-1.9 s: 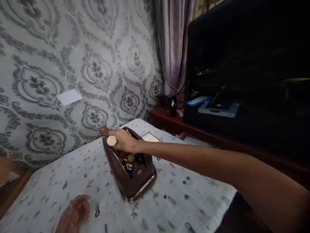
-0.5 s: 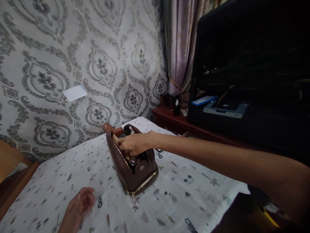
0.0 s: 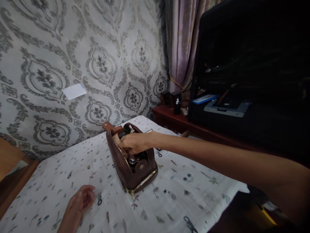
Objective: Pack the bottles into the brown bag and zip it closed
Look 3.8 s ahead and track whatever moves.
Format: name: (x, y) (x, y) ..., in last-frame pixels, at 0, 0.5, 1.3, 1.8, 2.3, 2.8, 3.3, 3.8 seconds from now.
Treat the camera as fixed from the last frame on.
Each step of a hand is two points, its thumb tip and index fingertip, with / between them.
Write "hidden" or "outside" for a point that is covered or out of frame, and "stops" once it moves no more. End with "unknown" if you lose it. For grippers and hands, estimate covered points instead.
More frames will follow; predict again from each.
left hand: (84, 186)/(93, 189) (115, 180)/(114, 175) (118, 179)/(117, 176) (118, 180)/(118, 176) (117, 180)/(119, 180) (117, 182)/(120, 183) stops
right hand: (130, 153)/(126, 153) (133, 150)/(130, 157) (130, 166)/(132, 167) (131, 172)/(128, 169) (126, 158)/(129, 160) (125, 144)/(129, 146) (126, 155)/(130, 157) (130, 159)/(130, 160)

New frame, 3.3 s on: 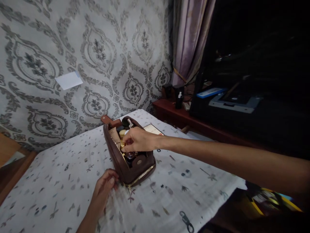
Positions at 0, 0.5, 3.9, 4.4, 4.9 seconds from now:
left hand: (113, 177)/(117, 177) (113, 177)/(117, 178) (108, 117)/(109, 118) (108, 116)/(109, 117) (108, 114)/(109, 115)
right hand: (123, 150)/(127, 153) (128, 154)/(128, 155) (116, 111)/(117, 112) (116, 113)/(116, 115) (116, 115)/(117, 113)

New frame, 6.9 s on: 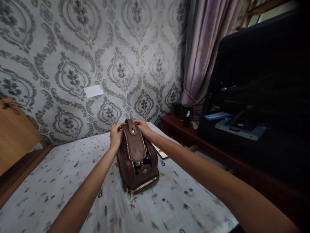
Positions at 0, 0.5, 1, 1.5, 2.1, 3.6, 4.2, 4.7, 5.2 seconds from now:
left hand: (124, 128)/(126, 125) (125, 137)/(129, 132) (138, 162)/(132, 144) (137, 161)/(132, 145) (127, 144)/(121, 133) (124, 134)/(127, 131) stops
right hand: (131, 127)/(131, 126) (134, 131)/(132, 129) (138, 135)/(135, 132) (151, 154)/(150, 142) (140, 132)/(136, 128) (136, 129)/(132, 128) (136, 131)/(130, 127) (135, 132)/(130, 127) (135, 131)/(131, 132)

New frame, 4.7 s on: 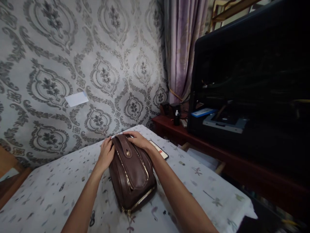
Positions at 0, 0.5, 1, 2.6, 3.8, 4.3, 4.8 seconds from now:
right hand: (126, 139)/(120, 134) (125, 138)/(122, 140) (121, 137)/(118, 136) stops

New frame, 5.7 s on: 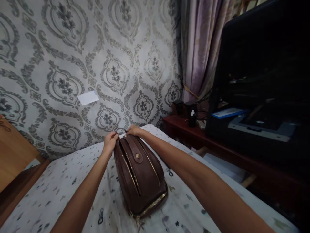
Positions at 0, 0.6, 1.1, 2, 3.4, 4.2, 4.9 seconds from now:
right hand: (123, 131)/(124, 130) (124, 128)/(126, 130) (124, 127)/(126, 129) (133, 141)/(129, 136) (145, 157)/(138, 148) (146, 158)/(138, 148) (148, 162)/(141, 151)

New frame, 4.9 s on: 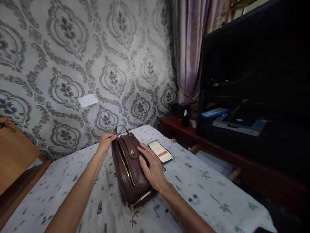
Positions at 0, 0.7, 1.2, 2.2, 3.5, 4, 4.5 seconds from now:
left hand: (116, 133)/(116, 133) (120, 133)/(118, 123) (130, 134)/(128, 133) (130, 134)/(127, 134) (115, 133)/(115, 138) (117, 136)/(116, 138) (117, 140)/(116, 141)
right hand: (141, 156)/(136, 148) (141, 158)/(136, 149) (142, 159)/(136, 149) (142, 159)/(135, 149) (141, 160)/(135, 151) (137, 163)/(134, 152) (137, 164)/(134, 152)

